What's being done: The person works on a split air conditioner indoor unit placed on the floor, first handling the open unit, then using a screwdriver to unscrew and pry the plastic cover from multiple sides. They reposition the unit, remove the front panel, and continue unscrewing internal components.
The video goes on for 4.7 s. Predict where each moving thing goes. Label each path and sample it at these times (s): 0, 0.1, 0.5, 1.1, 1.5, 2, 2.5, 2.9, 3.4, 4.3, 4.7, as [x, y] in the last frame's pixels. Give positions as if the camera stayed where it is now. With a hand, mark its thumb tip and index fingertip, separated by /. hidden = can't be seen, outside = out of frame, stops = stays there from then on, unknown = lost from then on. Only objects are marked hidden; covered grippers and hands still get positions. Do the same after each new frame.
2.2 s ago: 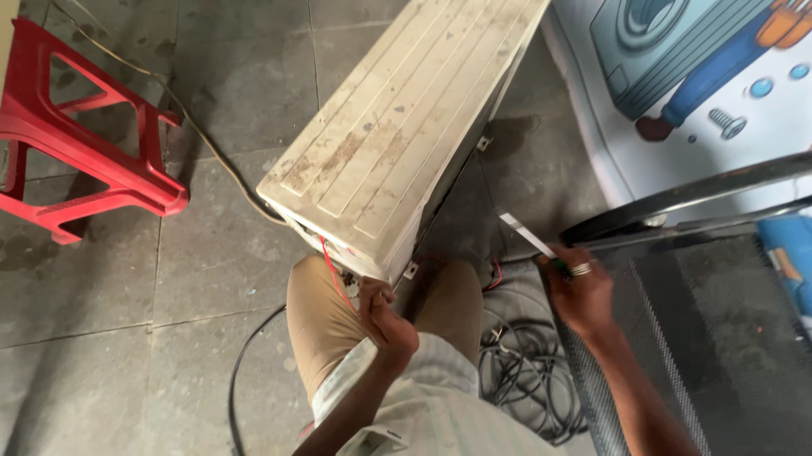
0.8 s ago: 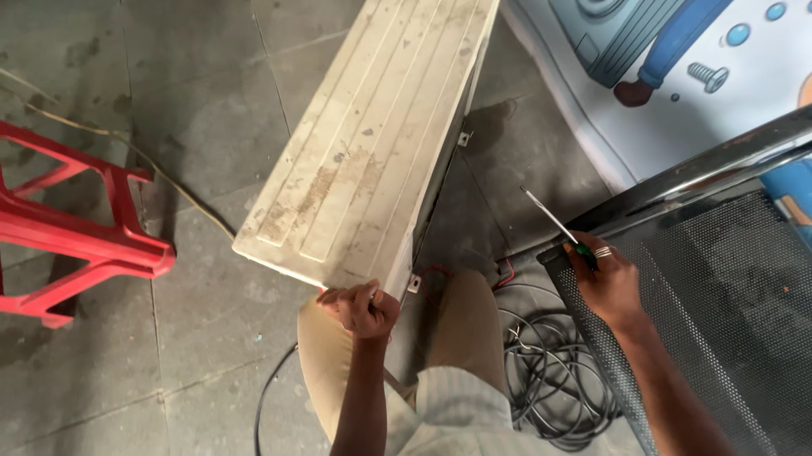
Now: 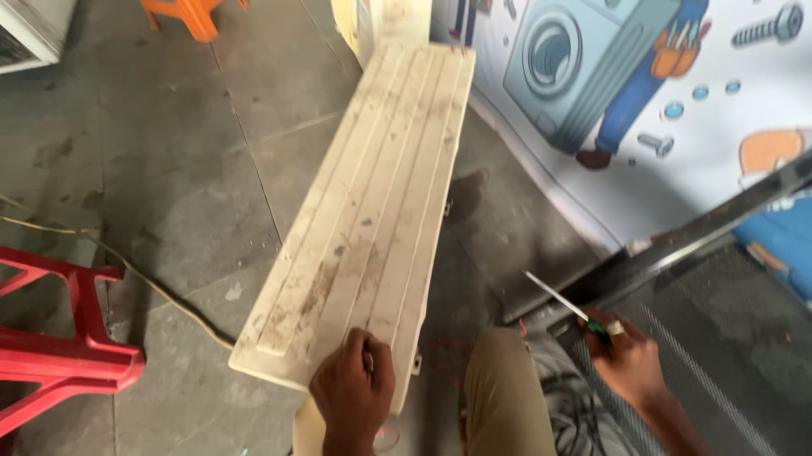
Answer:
green-handled screwdriver: [576, 310] [576, 311] [569, 316] [620, 378] [733, 332] [693, 127] outside outside outside [524, 49] [527, 45]
left hand: [373, 339]/[371, 351] [375, 339]/[371, 351] [378, 347]/[373, 361] [372, 333]/[397, 358] [490, 304]/[516, 320] [502, 156]/[518, 143] [457, 23]/[468, 27] [469, 16]/[480, 28] [501, 46]/[511, 62] [468, 92]/[472, 93] [470, 94]/[467, 97]
right hand: [593, 328]/[588, 312] [591, 328]/[588, 311] [584, 335]/[582, 313] [639, 402]/[623, 367] [755, 344]/[715, 317] [707, 138]/[691, 133] outside outside outside [513, 41]/[506, 58] [511, 40]/[503, 55]

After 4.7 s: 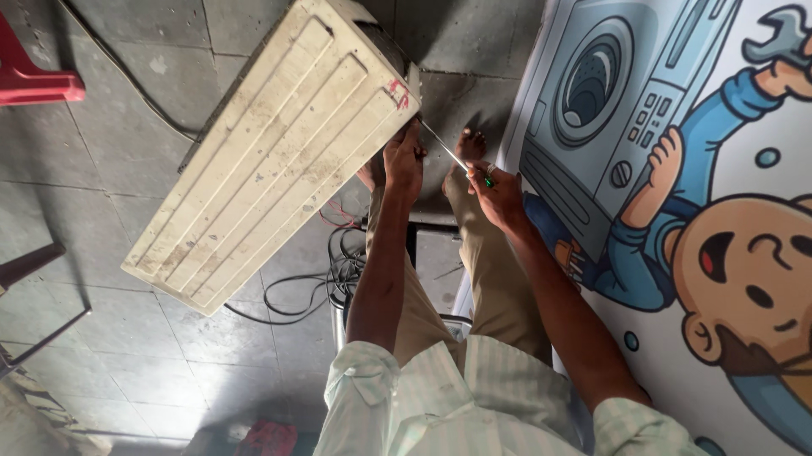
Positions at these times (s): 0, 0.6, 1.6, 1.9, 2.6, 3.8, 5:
green-handled screwdriver: [464, 165] [460, 156] [460, 155] [461, 155] [461, 149] [458, 147] [455, 154]
left hand: [417, 112]/[421, 102] [418, 113]/[423, 105] [383, 100]/[384, 59] [384, 100]/[386, 58] [383, 100]/[383, 62] outside outside
right hand: [452, 151]/[449, 139] [448, 143]/[433, 144] [454, 146]/[450, 127] [453, 154]/[432, 156] [443, 149]/[440, 140] [447, 147]/[439, 127] [458, 135]/[435, 135]

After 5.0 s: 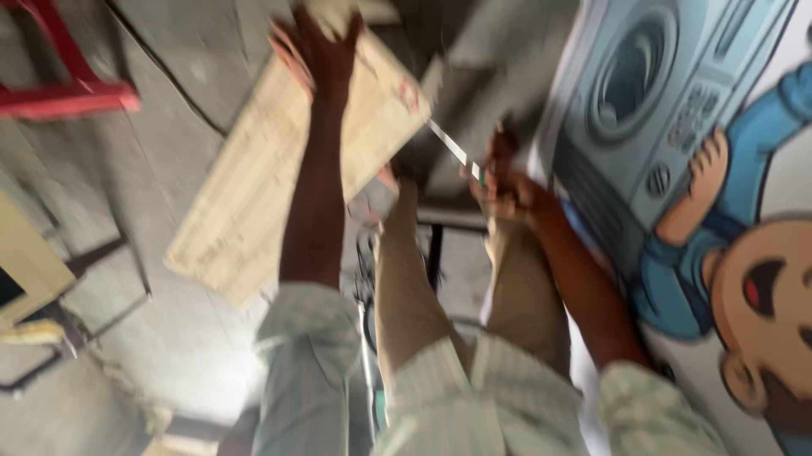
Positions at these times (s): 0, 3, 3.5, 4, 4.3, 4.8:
right hand: [470, 143]/[447, 143] [464, 170]/[458, 160] [473, 169]/[452, 162] [473, 154]/[454, 161] [465, 159]/[463, 148] [463, 153]/[464, 129]

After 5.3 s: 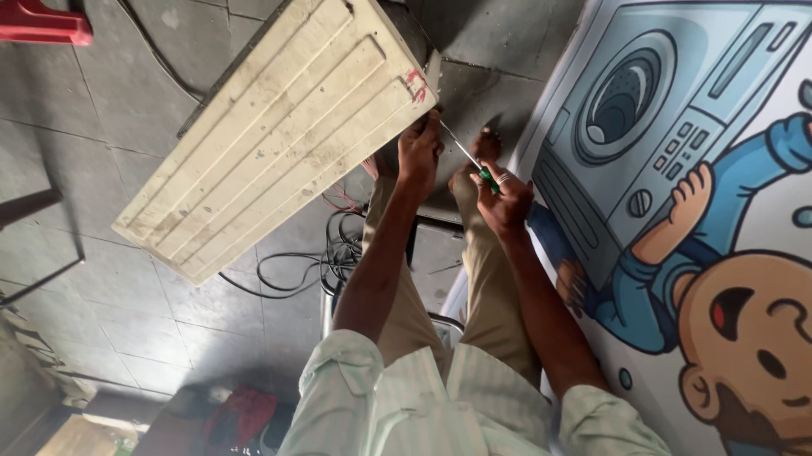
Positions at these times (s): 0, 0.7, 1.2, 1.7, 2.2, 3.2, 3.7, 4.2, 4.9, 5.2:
green-handled screwdriver: [473, 160] [468, 157] [467, 160] [473, 156] [500, 150] outside outside outside outside outside
left hand: [436, 102]/[446, 101] [440, 102]/[442, 101] [434, 97]/[441, 101] [434, 102]/[441, 100] [431, 114]/[443, 118] [350, 50]/[336, 38] outside outside outside outside
right hand: [463, 153]/[476, 139] [460, 154]/[454, 152] [453, 156]/[450, 144] [457, 152]/[468, 137] [498, 153]/[508, 139] outside outside outside outside outside

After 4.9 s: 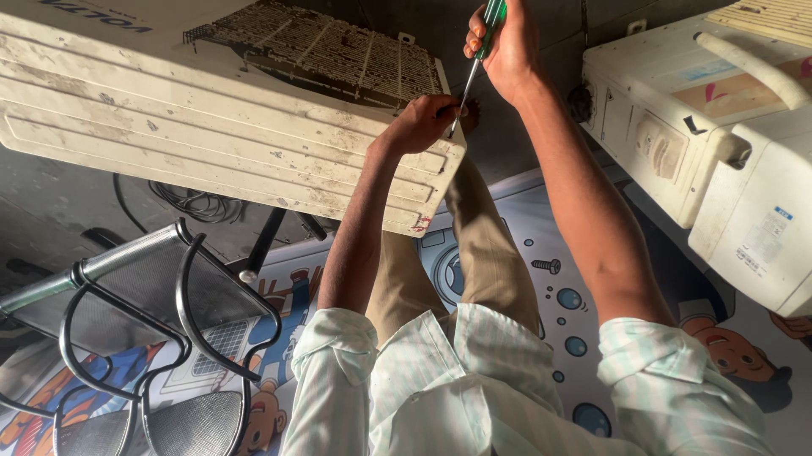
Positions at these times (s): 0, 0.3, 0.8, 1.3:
left hand: [458, 110]/[463, 110] [457, 110]/[461, 112] [454, 116]/[451, 110] [450, 118]/[441, 123]

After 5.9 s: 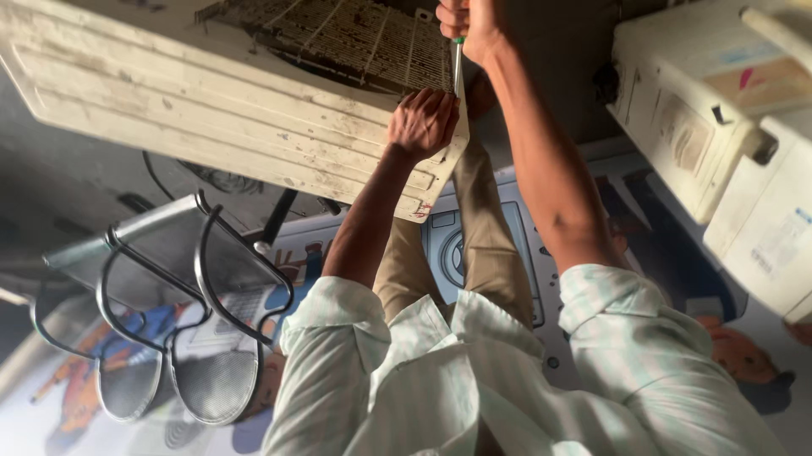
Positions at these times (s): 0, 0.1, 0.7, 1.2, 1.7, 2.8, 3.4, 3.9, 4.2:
green-handled screwdriver: [459, 41] [463, 40] [477, 39] [490, 38] [467, 39] outside [400, 3] [429, 16] [437, 17]
left hand: [457, 104]/[451, 99] [458, 109]/[453, 102] [458, 96]/[451, 95] [466, 85]/[456, 85] [471, 67]/[459, 53] [452, 33]/[435, 30] [358, 94]/[351, 123] [335, 149]/[340, 163] [354, 193]/[369, 210]

